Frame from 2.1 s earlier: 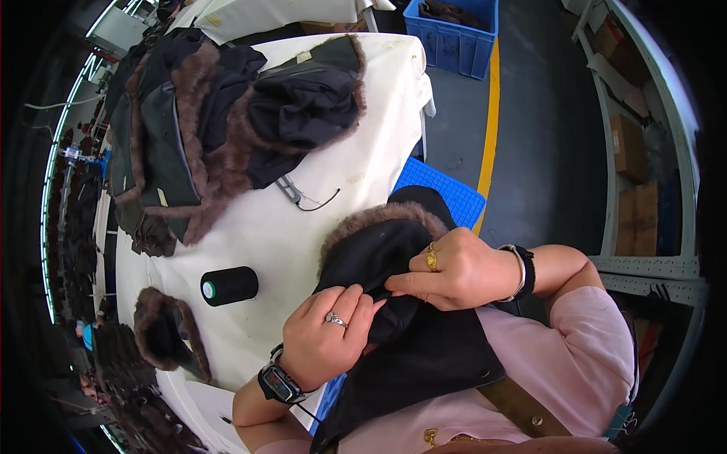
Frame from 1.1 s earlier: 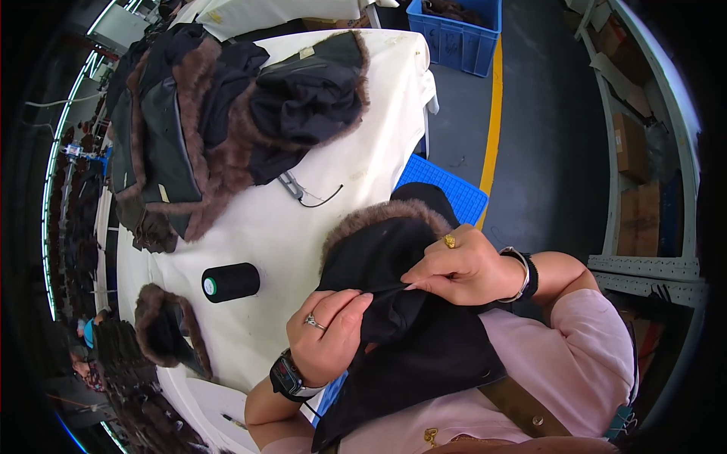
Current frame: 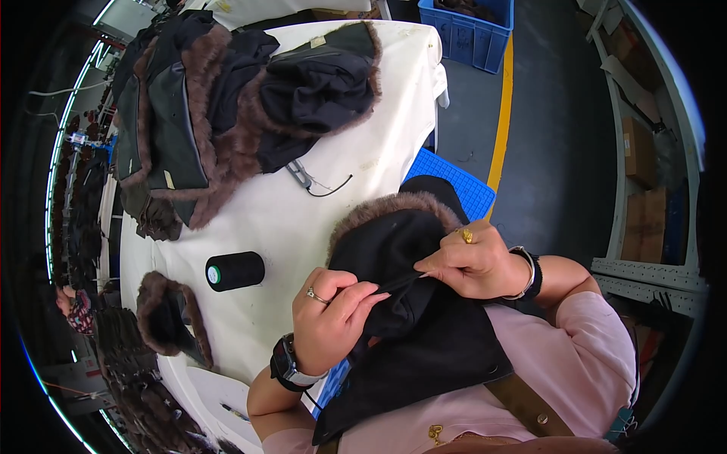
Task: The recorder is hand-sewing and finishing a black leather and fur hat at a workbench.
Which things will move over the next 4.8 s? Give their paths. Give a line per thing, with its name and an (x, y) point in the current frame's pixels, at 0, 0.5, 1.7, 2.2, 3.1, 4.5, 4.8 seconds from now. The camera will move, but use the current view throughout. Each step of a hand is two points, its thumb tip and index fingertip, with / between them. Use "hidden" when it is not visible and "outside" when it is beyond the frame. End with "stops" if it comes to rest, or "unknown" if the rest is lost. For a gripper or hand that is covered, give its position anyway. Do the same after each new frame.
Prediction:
left hand: (374, 295)/(369, 290) (357, 287)/(359, 290) (389, 290)/(386, 270) (389, 285)/(387, 271) (384, 283)/(387, 273) (392, 282)/(389, 272) (393, 281)/(390, 271)
right hand: (424, 271)/(419, 270) (410, 283)/(409, 265) (405, 280)/(404, 274) (407, 273)/(411, 266) (419, 276)/(410, 268) (432, 262)/(414, 266) (439, 270)/(410, 272)

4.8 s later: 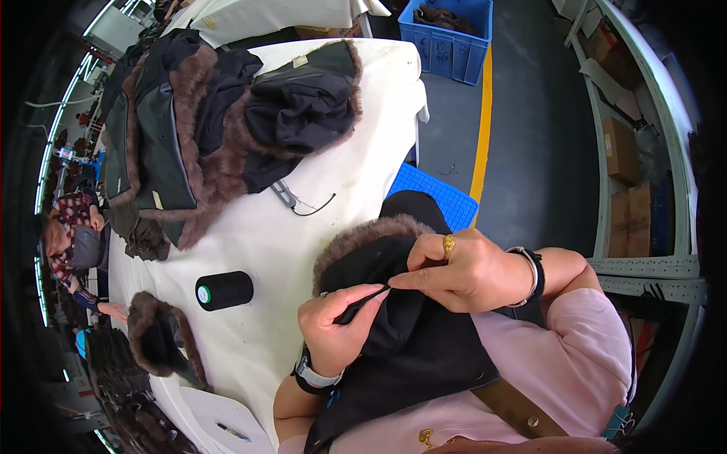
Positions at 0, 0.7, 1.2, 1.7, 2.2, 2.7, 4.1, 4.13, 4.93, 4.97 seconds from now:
right hand: (423, 281)/(395, 284) (421, 283)/(394, 284) (421, 283)/(394, 284) (423, 284)/(395, 284) (412, 279)/(393, 282) (408, 281)/(394, 283) (402, 280)/(389, 282) (403, 281)/(389, 281) (398, 289)/(401, 285) (398, 289)/(401, 284)

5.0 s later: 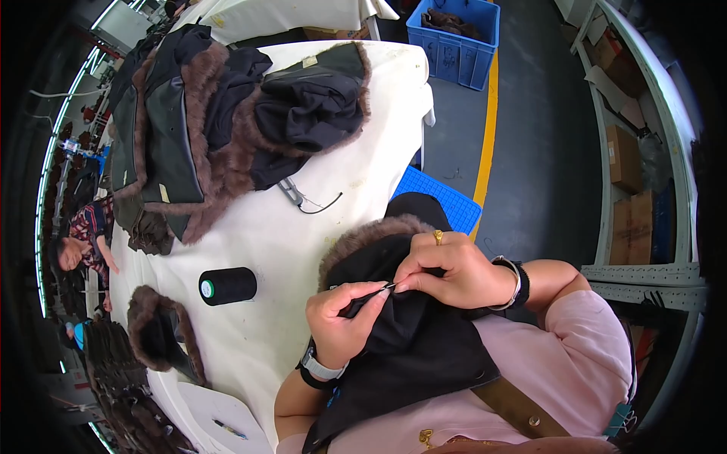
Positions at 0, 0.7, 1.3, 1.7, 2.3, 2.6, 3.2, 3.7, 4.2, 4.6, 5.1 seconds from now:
black fur-trimmed hat: (399, 317) (402, 315) (399, 318) (399, 318) (402, 344) (396, 316) (401, 320) (396, 324) (394, 325) (395, 327) (396, 331)
sewing needle with black thread: (390, 285) hidden hidden (389, 288) (490, 187) (557, 101) (455, 256) hidden hidden hidden hidden
left hand: (383, 292)/(380, 283) (387, 288)/(384, 278) (386, 293)/(384, 286) (384, 291)/(383, 283) (395, 291)/(390, 285) (381, 287)/(380, 277) (380, 290)/(378, 279) (378, 299)/(377, 287) (382, 319)/(370, 305) (378, 313)/(365, 306) (388, 323)/(374, 308)
right hand: (403, 287)/(406, 282) (399, 293)/(390, 278) (398, 301)/(396, 287) (399, 295)/(397, 285) (390, 314)/(383, 312) (577, 111)/(562, 108) (487, 241)/(478, 205) (398, 299)/(393, 289) (405, 304)/(397, 299) (402, 308)/(394, 304) (398, 314)/(393, 308)

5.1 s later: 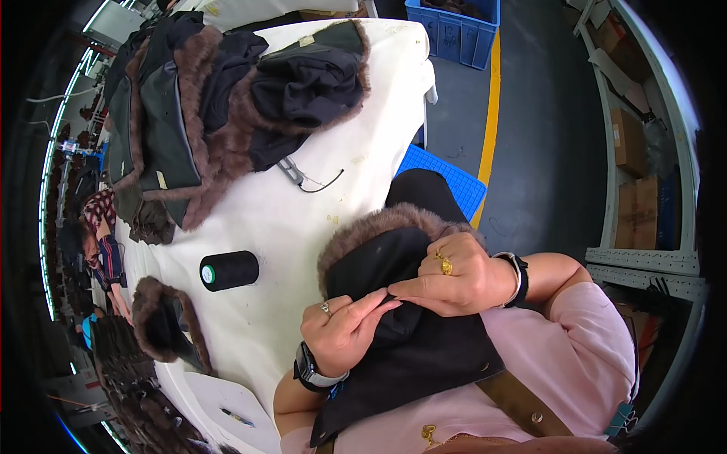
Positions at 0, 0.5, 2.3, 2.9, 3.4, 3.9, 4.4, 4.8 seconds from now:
left hand: (393, 304)/(379, 288) (387, 286)/(383, 277) (384, 281)/(380, 272) (386, 282)/(382, 274) (388, 285)/(384, 275) (387, 286)/(385, 277) (389, 281)/(383, 275) (393, 281)/(385, 277)
right hand: (404, 294)/(398, 288) (416, 267)/(400, 244) (408, 270)/(400, 267) unknown

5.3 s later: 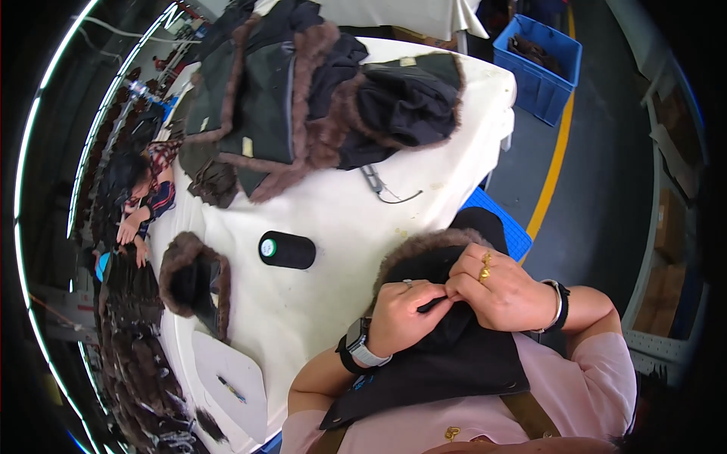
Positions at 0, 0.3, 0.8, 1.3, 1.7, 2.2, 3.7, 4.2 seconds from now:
black fur-trimmed hat: (442, 334) (435, 332) (439, 333) (441, 332) (445, 322) stops
sewing needle with black thread: hidden hidden hidden hidden (483, 269) (443, 288) (434, 278) (443, 290)
left hand: (451, 298)/(444, 294) (456, 297)/(446, 288) (461, 290)/(455, 283) (453, 291)/(447, 286) (438, 292)/(435, 286) (434, 293)/(432, 284) (436, 300)/(435, 291) (436, 299)/(434, 290)
right hand: (464, 297)/(454, 289) (453, 301)/(448, 299) (461, 305)/(452, 314) unknown

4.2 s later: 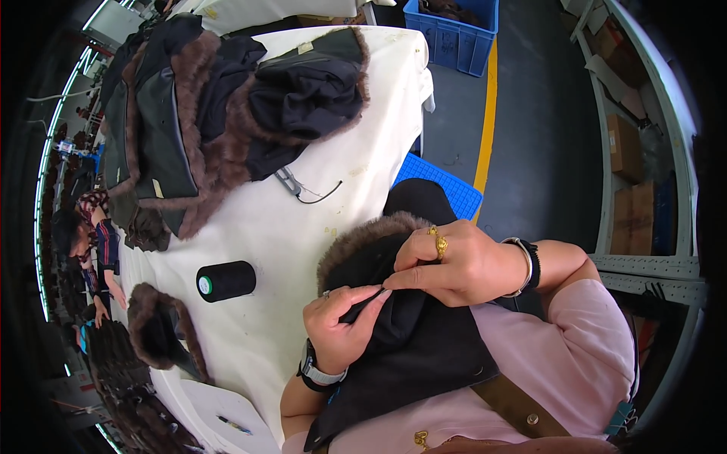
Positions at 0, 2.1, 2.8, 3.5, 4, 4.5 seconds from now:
right hand: (416, 277)/(395, 282) (421, 279)/(395, 287) (422, 279)/(395, 288) (404, 270)/(395, 283) (399, 275)/(393, 283) (399, 274)/(401, 270)

